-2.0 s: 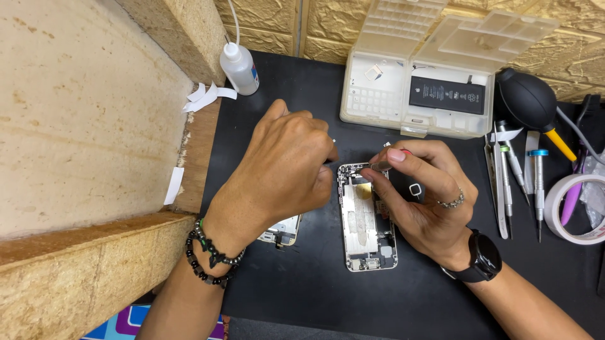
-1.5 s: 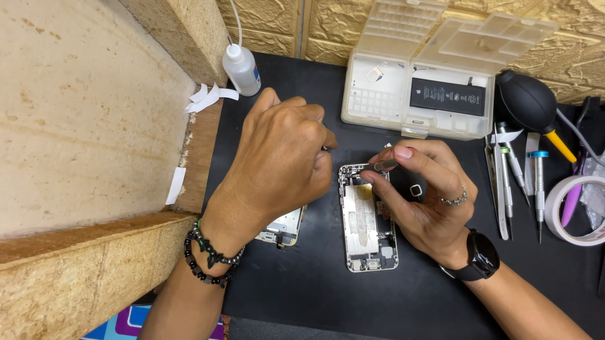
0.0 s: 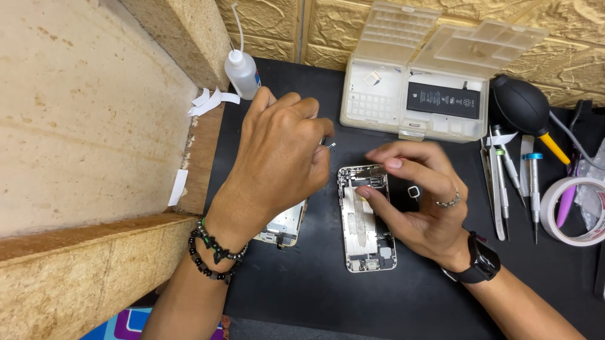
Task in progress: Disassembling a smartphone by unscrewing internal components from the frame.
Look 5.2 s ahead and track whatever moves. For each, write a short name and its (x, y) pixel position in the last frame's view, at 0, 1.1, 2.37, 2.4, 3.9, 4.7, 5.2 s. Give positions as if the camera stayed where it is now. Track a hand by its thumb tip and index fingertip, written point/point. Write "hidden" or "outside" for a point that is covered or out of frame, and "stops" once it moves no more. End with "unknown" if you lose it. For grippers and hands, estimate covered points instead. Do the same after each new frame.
opened smartphone frame with logic board: (367, 219) (367, 219) (366, 218) (366, 218) (381, 207) (399, 183) (403, 186)
left hand: (307, 144)/(320, 143) (307, 142)/(320, 142) (337, 242)/(376, 157) (337, 242)/(377, 157) (363, 216)/(373, 153) (375, 194)/(351, 155) (377, 196)/(350, 156)
right hand: (359, 188)/(393, 165) (361, 181)/(397, 153) (370, 177)/(399, 160) (368, 179)/(398, 161) (378, 170)/(395, 157) (371, 170)/(399, 152) (371, 172)/(396, 153)

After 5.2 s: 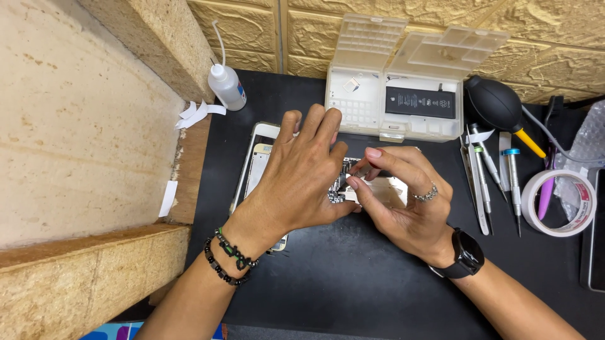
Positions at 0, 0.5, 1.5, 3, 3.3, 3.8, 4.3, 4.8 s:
silver precision screwdriver with red cap: (359, 171) (363, 172) (371, 167) (354, 146) (382, 143) (390, 154) (371, 166) (367, 166)
left hand: (361, 197)/(333, 160) (297, 141)/(311, 130) (275, 128)/(297, 117) (282, 192)/(279, 198) (282, 187)/(281, 198) (300, 188)/(300, 197) (302, 187)/(295, 192) (300, 185)/(294, 193)
right hand: (352, 175)/(372, 155) (363, 179)/(388, 159) (360, 178)/(401, 149) (342, 157)/(389, 124) (369, 148)/(421, 120) (378, 158)/(427, 130) (361, 176)/(408, 150) (357, 175)/(404, 151)

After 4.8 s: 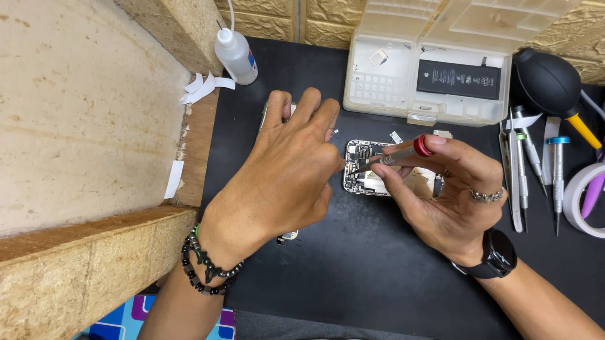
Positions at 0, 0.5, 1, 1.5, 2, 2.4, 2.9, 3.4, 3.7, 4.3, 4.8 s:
silver precision screwdriver with red cap: (392, 157) (389, 159) (379, 161) (378, 160) (378, 159) (380, 160) (380, 161) (382, 157) (382, 158) (382, 161) (382, 150)
left hand: (313, 174)/(307, 183) (310, 175)/(310, 183) (310, 175)/(315, 180) (307, 168)/(320, 177) (304, 156)/(317, 173) (306, 158)/(320, 175) (308, 158)/(324, 173) (305, 158)/(323, 173) (315, 148)/(340, 158) (312, 140)/(332, 151) (311, 140)/(332, 155)
right hand: (379, 165)/(440, 142) (374, 171)/(431, 148) (366, 171)/(408, 157) (365, 174)/(406, 149) (368, 172)/(409, 151) (376, 167)/(408, 149) (360, 177)/(410, 151) (373, 168)/(413, 143) (369, 170)/(414, 144) (363, 177)/(416, 151) (369, 163)/(416, 131)

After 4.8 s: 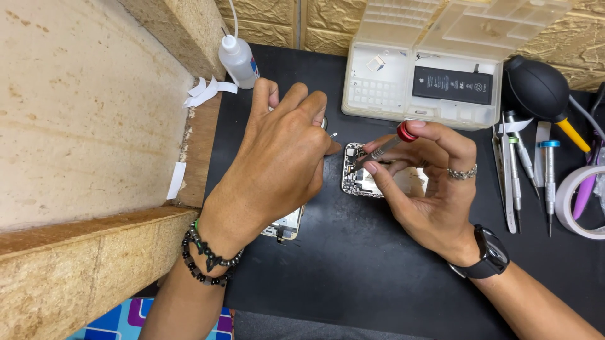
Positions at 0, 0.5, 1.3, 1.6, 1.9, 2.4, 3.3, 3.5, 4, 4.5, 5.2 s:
silver precision screwdriver with red cap: (380, 151) (385, 147) (370, 144) (379, 144) (404, 149) (395, 167) (378, 175) (375, 177) (372, 177) (376, 171) (370, 172)
left hand: (311, 142)/(332, 157) (308, 142)/(326, 156) (317, 170)/(330, 125) (318, 173)/(331, 126) (316, 170)/(330, 127) (330, 170)/(340, 138) (329, 179)/(333, 151) (327, 177)/(332, 151) (294, 135)/(327, 137) (299, 130)/(330, 132) (299, 129)/(331, 129)
right hand: (367, 164)/(412, 132) (370, 158)/(428, 131) (356, 160)/(410, 120) (365, 158)/(423, 121) (389, 160)/(451, 130) (382, 172)/(435, 147) (365, 185)/(412, 168) (362, 186)/(399, 170) (360, 184)/(392, 170) (375, 180)/(400, 162) (360, 187)/(391, 161)

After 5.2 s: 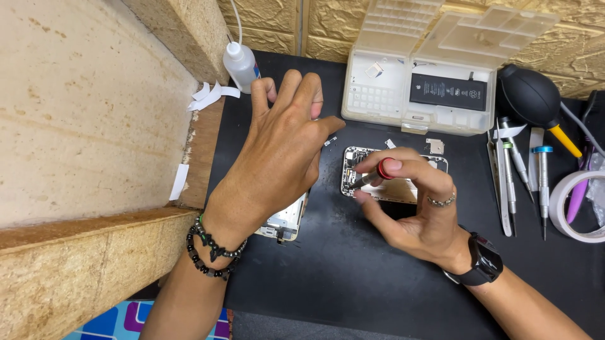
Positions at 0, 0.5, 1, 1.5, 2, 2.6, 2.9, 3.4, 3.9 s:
silver precision screwdriver with red cap: (369, 178) (373, 173) (375, 171) (382, 166) (381, 165) (374, 173) (375, 170) (379, 168) (378, 156)
right hand: (359, 193)/(389, 167) (364, 185)/(395, 162) (360, 188)/(399, 156) (371, 176)/(414, 147) (369, 176)/(411, 146) (365, 185)/(399, 161) (367, 181)/(403, 153) (370, 179)/(409, 151) (363, 168)/(417, 131)

